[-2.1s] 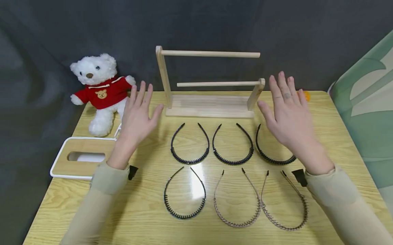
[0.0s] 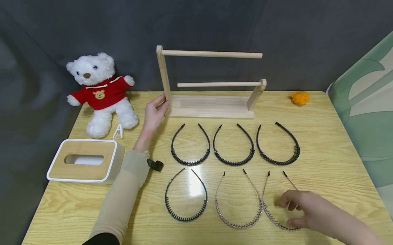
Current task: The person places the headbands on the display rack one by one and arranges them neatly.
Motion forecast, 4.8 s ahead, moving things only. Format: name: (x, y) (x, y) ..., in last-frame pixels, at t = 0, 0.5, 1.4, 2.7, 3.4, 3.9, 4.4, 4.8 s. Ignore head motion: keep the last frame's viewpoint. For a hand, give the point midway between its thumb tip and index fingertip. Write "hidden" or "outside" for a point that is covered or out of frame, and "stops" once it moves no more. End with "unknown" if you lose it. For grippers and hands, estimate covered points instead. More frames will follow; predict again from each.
pink toothed headband: (285, 203) (285, 203) (284, 200) (286, 197) (287, 193) (284, 187) (285, 180) (284, 171)
right hand: (288, 216) (288, 227) (289, 229) (289, 224) (291, 218) (289, 208) (295, 190) (297, 178)

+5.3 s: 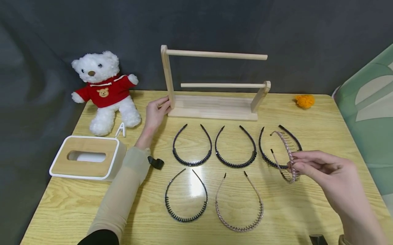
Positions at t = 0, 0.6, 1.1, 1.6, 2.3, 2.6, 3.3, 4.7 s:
pink toothed headband: (285, 157) (282, 143) (282, 132) (282, 122) (283, 105) (282, 97) (280, 83) (271, 66)
right hand: (298, 159) (299, 139) (300, 126) (301, 111) (301, 92) (300, 82) (299, 66) (286, 49)

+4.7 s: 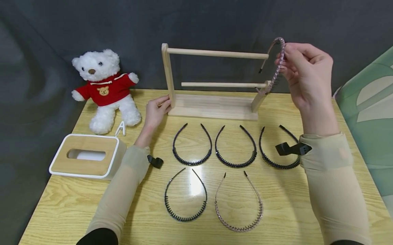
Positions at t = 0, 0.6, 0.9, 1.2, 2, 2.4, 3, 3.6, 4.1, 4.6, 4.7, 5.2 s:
pink toothed headband: (272, 65) (259, 64) (252, 65) (247, 64) (233, 66) (224, 68) (218, 70) (205, 69) (197, 67) (188, 66) (187, 67) (183, 67)
right hand: (287, 48) (273, 47) (264, 47) (256, 48) (240, 52) (233, 53) (226, 50) (213, 50) (205, 47) (192, 47) (191, 48) (181, 50)

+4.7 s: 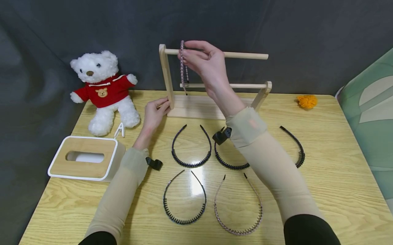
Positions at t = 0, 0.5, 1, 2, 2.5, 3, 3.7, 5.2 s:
pink toothed headband: (184, 67) (180, 68) (175, 68) (176, 69) (178, 68) stops
right hand: (188, 49) (179, 50) (174, 51) (178, 52) (181, 50) (196, 47) (215, 62) (241, 157)

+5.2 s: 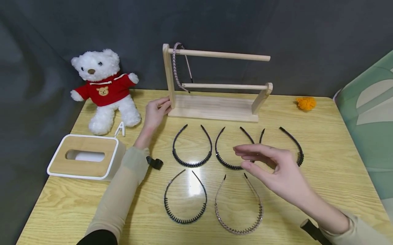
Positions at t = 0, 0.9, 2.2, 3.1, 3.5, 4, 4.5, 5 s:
pink toothed headband: (239, 206) (239, 206) (239, 206) (238, 204) (237, 206) (236, 207) (239, 199) (244, 190)
right hand: (243, 157) (233, 204) (235, 232) (237, 232) (238, 235) (239, 235) (244, 223) (253, 201)

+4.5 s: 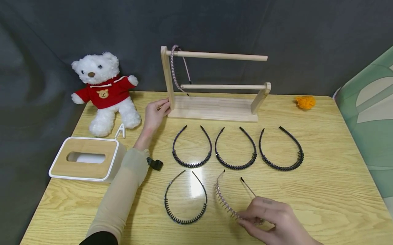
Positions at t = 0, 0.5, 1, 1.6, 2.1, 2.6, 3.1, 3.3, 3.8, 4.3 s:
pink toothed headband: (237, 199) (243, 189) (249, 178) (251, 166) (253, 158) (256, 152) (263, 139) (265, 136) (270, 124) (274, 114)
right hand: (243, 222) (252, 200) (259, 182) (265, 162) (266, 157) (273, 147) (280, 132) (283, 128) (288, 115) (293, 104)

